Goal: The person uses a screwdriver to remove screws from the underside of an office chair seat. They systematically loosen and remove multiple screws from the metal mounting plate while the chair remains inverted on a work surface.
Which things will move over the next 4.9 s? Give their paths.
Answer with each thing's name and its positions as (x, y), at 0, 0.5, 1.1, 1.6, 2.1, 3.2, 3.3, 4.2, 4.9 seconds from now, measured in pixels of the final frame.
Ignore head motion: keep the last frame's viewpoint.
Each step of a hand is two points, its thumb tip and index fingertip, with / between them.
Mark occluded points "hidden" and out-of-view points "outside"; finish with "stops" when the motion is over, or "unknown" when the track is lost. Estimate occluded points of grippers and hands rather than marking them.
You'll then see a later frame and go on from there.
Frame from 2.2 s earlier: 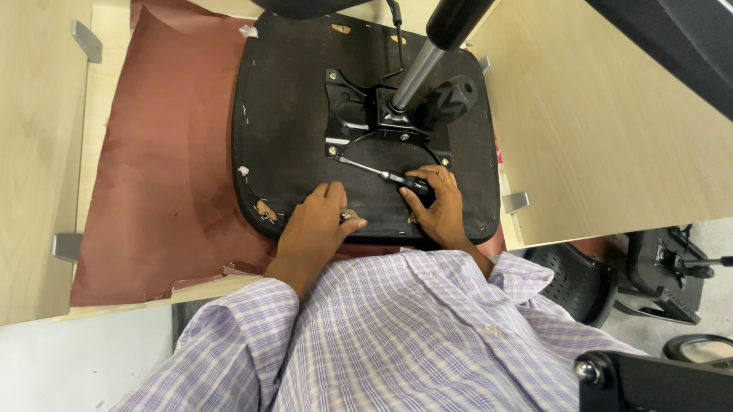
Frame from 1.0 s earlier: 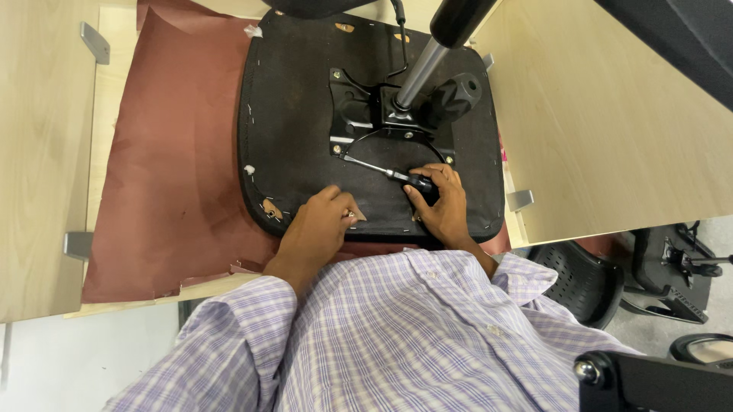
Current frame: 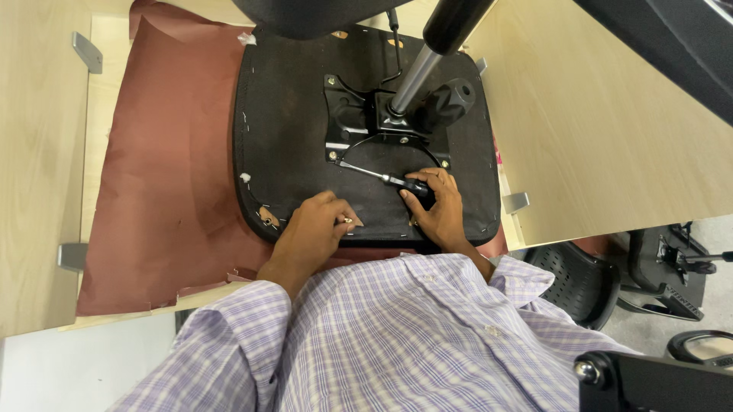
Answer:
black-handled screwdriver: (396, 181) (396, 181) (396, 181) (396, 181) (396, 181) (398, 185) (396, 185) (387, 187) (381, 178)
left hand: (353, 228)/(353, 222) (357, 226)/(356, 205) (355, 228)/(360, 206) (366, 234)/(351, 198) (367, 226)/(342, 211) (359, 225)/(342, 198) (359, 225)/(343, 197) (362, 225)/(347, 211) (352, 225)/(349, 212)
right hand: (403, 192)/(409, 179) (404, 193)/(411, 178) (403, 192)/(409, 178) (403, 193)/(410, 178) (404, 193)/(411, 178) (413, 176)/(419, 143) (413, 175)/(420, 143) (426, 144)/(397, 144) (406, 159)/(397, 122)

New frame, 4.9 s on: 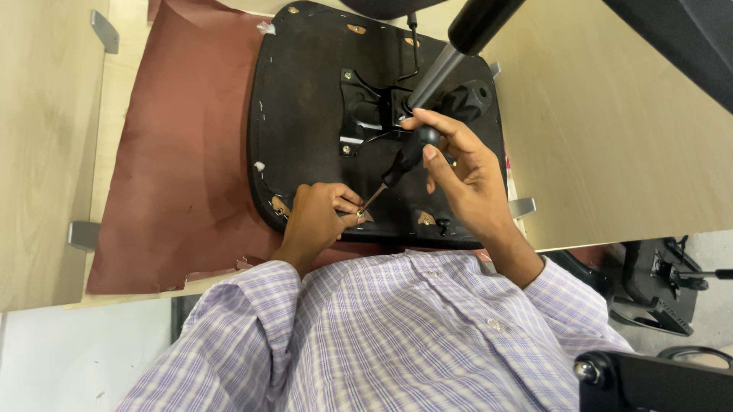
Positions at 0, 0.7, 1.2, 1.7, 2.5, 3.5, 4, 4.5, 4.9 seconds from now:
black-handled screwdriver: (399, 169) (396, 173) (395, 172) (394, 174) (411, 165) (483, 194) (479, 185) (463, 177) (461, 176)
brass screw: (360, 212) (357, 210) (357, 210) (358, 212) (357, 208) (328, 184) stops
brass screw: (425, 219) (425, 219) (425, 219) (425, 219) (425, 219) (435, 215) (447, 209) (442, 210) (437, 210)
small black plastic knob: (443, 225) (443, 225) (443, 225) (443, 225) (443, 225) (443, 225) (443, 225) (454, 217) (518, 199)
left hand: (361, 217)/(359, 204) (369, 215)/(355, 195) (361, 213)/(353, 193) (366, 215)/(360, 188) (361, 204)/(356, 188) (423, 217)/(427, 204) (442, 215)/(439, 217) (438, 210)/(432, 215) (436, 212)/(432, 215)
right hand: (424, 151)/(417, 114) (408, 159)/(418, 133) (412, 155)/(408, 121) (406, 161)/(401, 130) (433, 148)/(436, 119) (508, 181)/(521, 164) (495, 177)/(505, 154) (435, 225)/(441, 206) (517, 190)/(517, 187)

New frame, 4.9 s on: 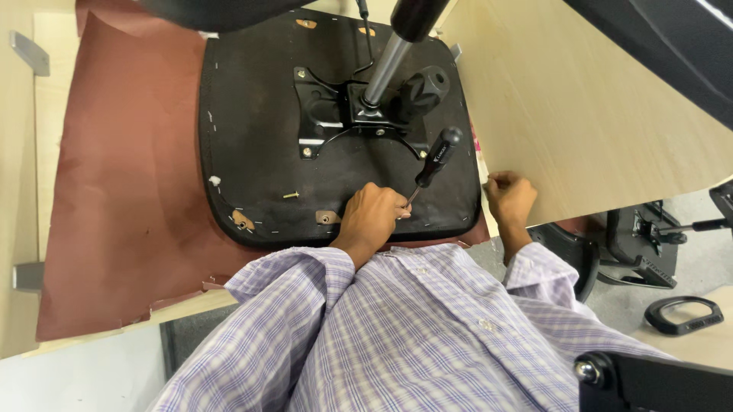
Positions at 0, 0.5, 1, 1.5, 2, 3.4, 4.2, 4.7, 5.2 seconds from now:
black-handled screwdriver: (428, 172) (433, 170) (440, 179) (436, 184) (439, 186) (445, 191) (439, 191) (434, 195) (429, 190)
right hand: (486, 178)/(486, 175) (486, 159)/(482, 144) (453, 162)/(456, 136) (448, 172)/(446, 154) (452, 176)/(453, 159) (450, 160)/(459, 176) (443, 160)/(450, 177) (444, 195)/(442, 180) (443, 188)/(434, 160)

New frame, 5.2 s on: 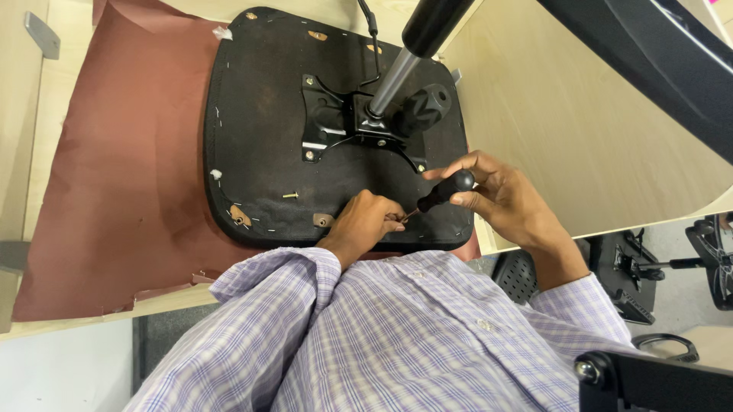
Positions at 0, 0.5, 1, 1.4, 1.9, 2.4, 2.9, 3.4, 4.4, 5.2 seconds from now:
brass screw: (403, 219) (403, 220) (408, 216) (413, 210) (415, 205) (413, 205) (404, 208) (403, 213) (400, 213) (410, 209)
right hand: (447, 197)/(441, 169) (453, 178)/(465, 153) (464, 192)/(450, 161) (465, 183)/(452, 166) (460, 176)/(459, 157) (454, 177)/(455, 149) (455, 173)/(449, 150) (455, 183)/(444, 166) (445, 186)/(424, 168) (462, 183)/(447, 153)

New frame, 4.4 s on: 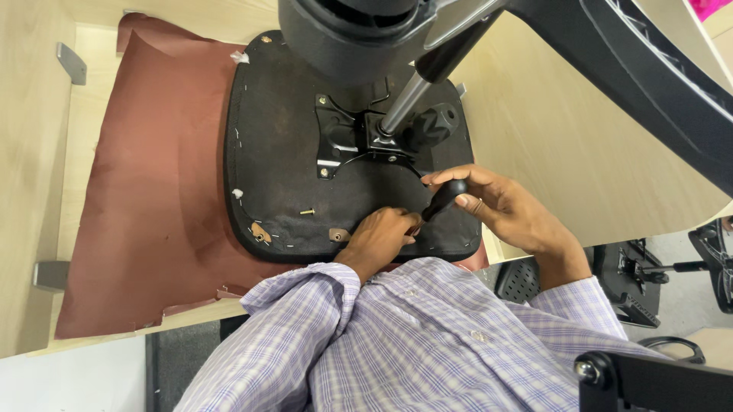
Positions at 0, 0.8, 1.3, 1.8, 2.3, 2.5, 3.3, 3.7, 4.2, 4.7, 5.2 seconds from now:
black-handled screwdriver: (436, 205) (447, 201) (444, 204) (436, 202) (453, 199) (460, 201) (464, 201) (468, 200) (466, 192) stops
brass screw: (413, 230) (424, 227) (415, 235) (411, 237) (411, 237) (411, 237) (427, 214) (429, 214) (430, 214) (432, 213) hidden
left hand: (412, 241)/(412, 232) (420, 238)/(418, 227) (413, 232)/(408, 229) (254, 192)/(211, 173) (282, 219)/(244, 199) (344, 208)/(338, 183) (426, 226)/(425, 219) (428, 230)/(418, 223) (422, 228)/(420, 219) (425, 228)/(420, 216) (422, 222)/(425, 216)
right hand: (455, 203)/(434, 186) (471, 200)/(455, 171) (463, 197)/(451, 171) (456, 192)/(446, 170) (467, 189)/(458, 168) (476, 191)/(471, 171) (479, 187)/(494, 160) (491, 180)/(489, 164) (492, 177)/(495, 158) (489, 173)/(484, 155) (495, 177)/(478, 163)

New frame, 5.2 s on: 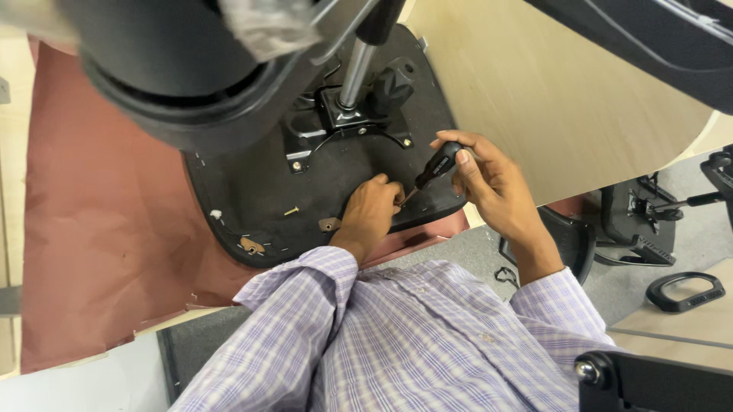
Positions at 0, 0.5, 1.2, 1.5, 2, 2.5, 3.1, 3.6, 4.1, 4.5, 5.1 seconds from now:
black-handled screwdriver: (428, 174) (432, 177) (435, 182) (434, 181) (431, 179) (442, 173) (447, 176) (457, 191) (420, 211) (427, 194) (430, 192)
left hand: (396, 207)/(398, 200) (389, 213)/(391, 200) (398, 223)/(393, 210) (400, 212)/(393, 203) (405, 208)/(392, 205) (400, 214)/(397, 209) (408, 220)/(394, 205) (400, 216)/(390, 200) (385, 211)/(400, 197) (401, 212)/(399, 203) (391, 201)/(389, 206)
right hand: (460, 155)/(441, 141) (452, 169)/(445, 139) (455, 174)/(439, 144) (448, 162)/(434, 136) (443, 167)/(438, 141) (462, 155)/(457, 132) (473, 156)/(475, 135) (501, 178)/(503, 185) (436, 235)/(444, 243) (437, 215)/(442, 230) (438, 212)/(441, 228)

